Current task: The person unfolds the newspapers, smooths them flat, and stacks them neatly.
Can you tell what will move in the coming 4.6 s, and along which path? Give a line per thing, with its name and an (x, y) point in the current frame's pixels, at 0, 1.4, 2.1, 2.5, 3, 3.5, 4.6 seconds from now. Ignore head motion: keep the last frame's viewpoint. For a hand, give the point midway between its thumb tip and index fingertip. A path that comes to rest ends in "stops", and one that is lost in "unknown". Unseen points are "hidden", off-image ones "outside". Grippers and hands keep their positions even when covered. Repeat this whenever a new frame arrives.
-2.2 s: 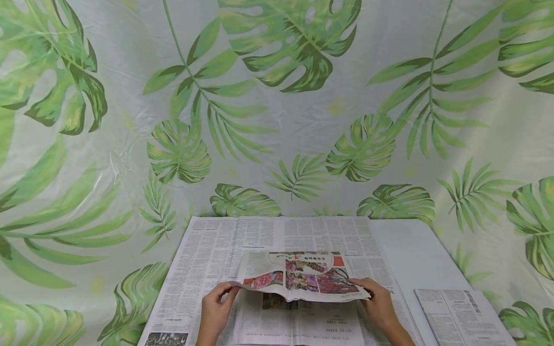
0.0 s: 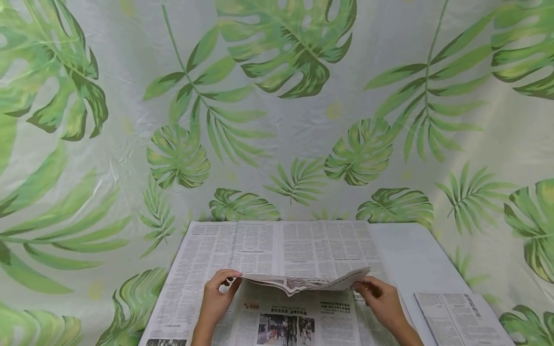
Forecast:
newspaper with red masthead and color photos: (294, 298) (297, 289) (296, 282) (295, 281) (294, 281) (294, 283) (296, 285)

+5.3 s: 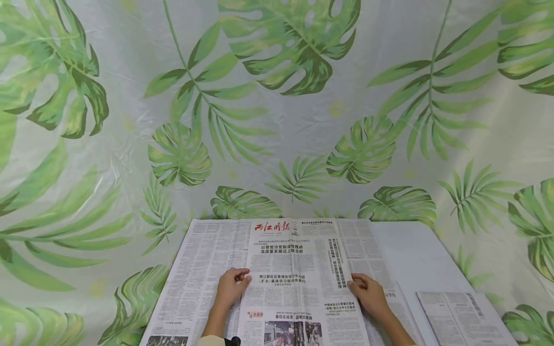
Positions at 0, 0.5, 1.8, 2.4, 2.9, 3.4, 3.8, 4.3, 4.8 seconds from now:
left hand: (254, 272) (254, 273) (280, 285) (311, 286) (333, 291) (345, 292) (346, 297) (342, 296) (337, 292)
right hand: (352, 276) (354, 288) (354, 306) (352, 304) (349, 305) (346, 307) (346, 308) (346, 300) (348, 296)

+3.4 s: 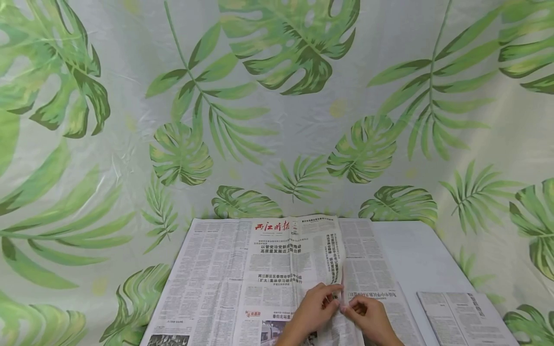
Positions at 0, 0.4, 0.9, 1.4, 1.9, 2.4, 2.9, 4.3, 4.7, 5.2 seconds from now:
left hand: (345, 292) (346, 297) (342, 295) (337, 291) (331, 288) (328, 289) (317, 282) (287, 275) (275, 275) (264, 275)
right hand: (346, 306) (346, 307) (346, 299) (349, 295) (346, 299) (346, 299) (351, 297) (357, 296) (360, 297) (362, 297)

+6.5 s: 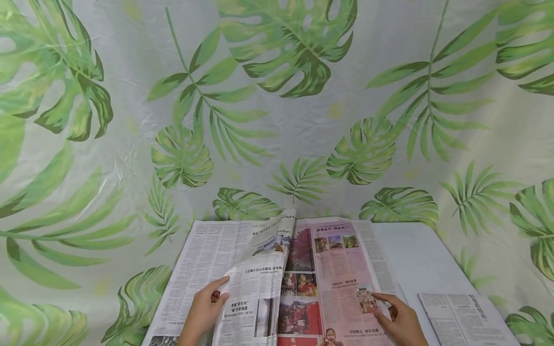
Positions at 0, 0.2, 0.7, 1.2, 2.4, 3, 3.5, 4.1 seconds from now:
newspaper with red masthead and color photos: (290, 284) (284, 285) stops
left hand: (234, 284) (229, 286) (217, 290) (207, 295) (185, 304) (174, 306) stops
right hand: (374, 299) (375, 299) (380, 302) (382, 303) (386, 306) (390, 307) stops

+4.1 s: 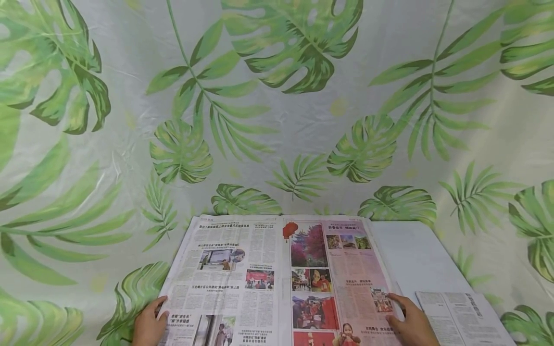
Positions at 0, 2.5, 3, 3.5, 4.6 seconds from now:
small folded newspaper: (461, 319) (461, 319) (461, 317) (461, 315) (418, 285)
left hand: (172, 302) (189, 303) (192, 300) (195, 298) (203, 295)

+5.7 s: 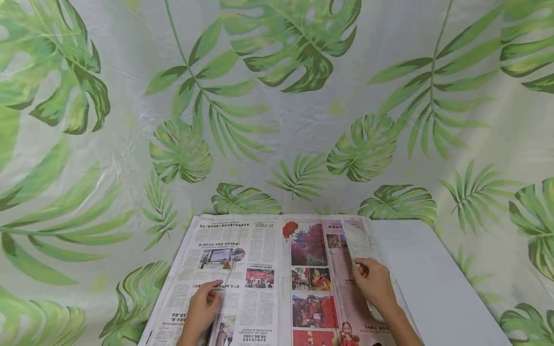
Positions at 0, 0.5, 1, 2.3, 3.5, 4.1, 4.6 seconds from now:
small folded newspaper: (363, 268) (348, 268) (339, 272) (332, 279) (326, 278) (313, 277) (305, 276)
left hand: (228, 284) (247, 282) (262, 278) (287, 280) (298, 289) (291, 290) (283, 290)
right hand: (356, 263) (330, 263) (317, 268) (357, 273) (359, 286) (344, 288) (339, 288)

